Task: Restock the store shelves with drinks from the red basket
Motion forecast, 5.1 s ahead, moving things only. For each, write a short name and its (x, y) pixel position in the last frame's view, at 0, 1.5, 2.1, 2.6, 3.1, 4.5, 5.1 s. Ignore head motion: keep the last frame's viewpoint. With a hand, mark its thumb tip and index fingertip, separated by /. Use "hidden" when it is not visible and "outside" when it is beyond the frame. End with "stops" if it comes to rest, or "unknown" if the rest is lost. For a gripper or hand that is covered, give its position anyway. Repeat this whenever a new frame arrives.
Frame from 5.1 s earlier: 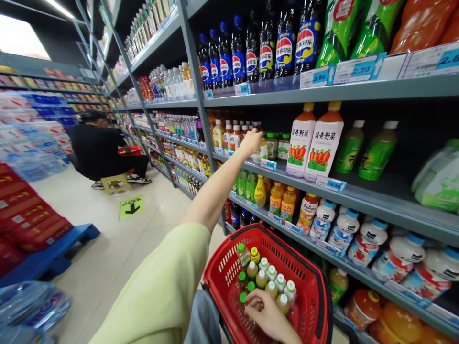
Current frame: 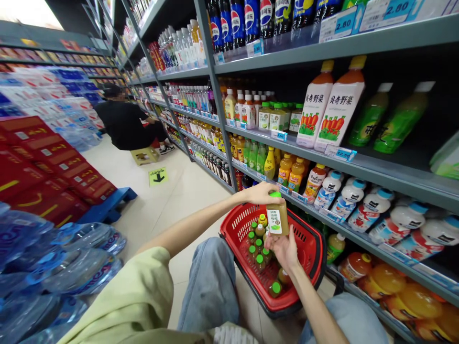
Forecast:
square green-capped lime juice bottle: (277, 214) (277, 219) (270, 127) (287, 121) hidden (289, 121) (292, 120)
left hand: (284, 201)/(273, 200) (269, 207)/(279, 203) (268, 124)/(278, 115) (288, 113)/(291, 112) unknown
right hand: (289, 227)/(266, 236) (269, 236)/(288, 223) (265, 233)/(271, 227) (262, 237)/(266, 234) (262, 237)/(264, 237) (260, 238)/(261, 241) (266, 282)/(261, 273)

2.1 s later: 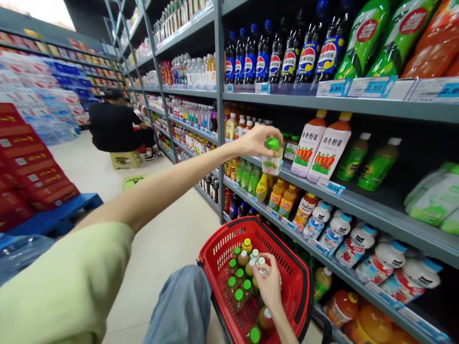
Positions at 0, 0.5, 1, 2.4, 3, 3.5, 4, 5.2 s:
square green-capped lime juice bottle: (272, 156) (285, 151) hidden (286, 150) stops
square green-capped lime juice bottle: (232, 287) (232, 287) (232, 287) (232, 287) (232, 287) (232, 287) (235, 280) (266, 255)
left hand: (271, 153)/(280, 147) (287, 144)/(290, 144) unknown
right hand: (254, 265)/(260, 257) (250, 269)/(254, 266) (250, 269)/(251, 269) (247, 271)/(248, 274) (248, 330)/(243, 317) (246, 337)/(247, 319) (251, 330)/(251, 310) (265, 262)/(249, 267)

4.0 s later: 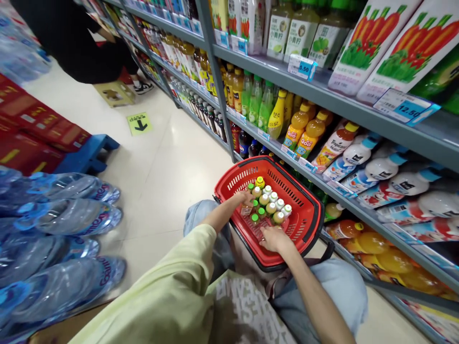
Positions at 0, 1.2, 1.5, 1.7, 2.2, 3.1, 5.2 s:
square green-capped lime juice bottle: (246, 207) (277, 198) (280, 194) (278, 194) (276, 106) (266, 22) (270, 32)
left hand: (258, 204)/(255, 201) (289, 178)/(273, 177) (293, 175)/(281, 175) (292, 180)/(284, 177) (277, 91)/(279, 85) outside (250, 205)/(249, 202)
right hand: (261, 243)/(261, 230) (276, 203)/(258, 205) (285, 203)/(266, 200) (275, 207)/(278, 195) (273, 204)/(279, 196) (261, 204)/(263, 204) (247, 253)/(255, 242)

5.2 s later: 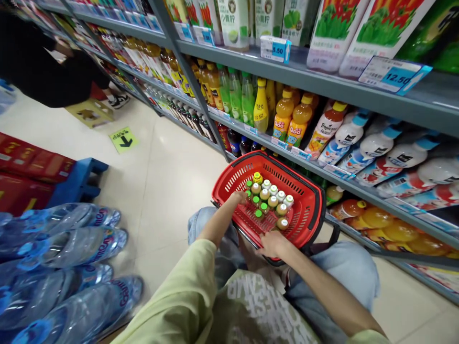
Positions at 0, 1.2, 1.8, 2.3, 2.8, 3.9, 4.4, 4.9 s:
square green-capped lime juice bottle: (256, 202) (254, 202) (265, 181) (283, 186) (283, 180) (281, 188) (274, 176) outside
left hand: (251, 204)/(250, 200) (257, 200)/(259, 196) (269, 171)/(272, 168) (298, 167)/(281, 169) (292, 159)/(283, 166) (293, 168)/(280, 172) (288, 160)/(274, 160) outside
right hand: (255, 253)/(262, 240) (266, 236)/(270, 223) (267, 199)/(265, 186) (280, 201)/(273, 198) (282, 203)/(289, 191) (272, 208)/(289, 201) (265, 205)/(270, 195) unknown

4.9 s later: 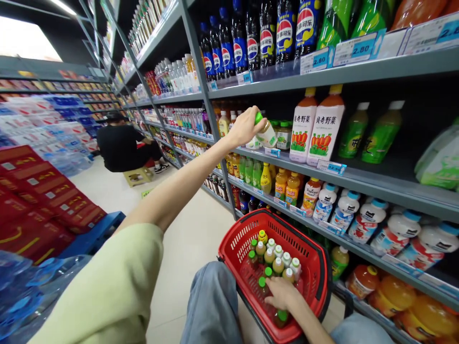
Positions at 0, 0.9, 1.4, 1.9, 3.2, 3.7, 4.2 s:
square green-capped lime juice bottle: (265, 130) (253, 138) stops
left hand: (265, 120)/(261, 119) (266, 128)/(267, 124) (254, 137)/(269, 129) (259, 137)/(275, 129) (288, 131)/(291, 133) (280, 139)/(289, 134) (253, 247)/(257, 241)

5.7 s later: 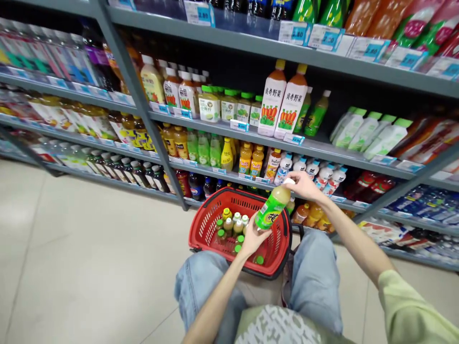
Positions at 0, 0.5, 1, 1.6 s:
white-capped bottle with green label: (273, 206) (265, 215) (256, 216) (260, 213)
left hand: (270, 233)/(260, 212) (249, 240)/(268, 240) (236, 229)/(260, 246) (254, 240)/(247, 217)
right hand: (282, 187)/(286, 188) (267, 183)/(276, 188) (260, 186)/(267, 193) (265, 187)/(271, 189)

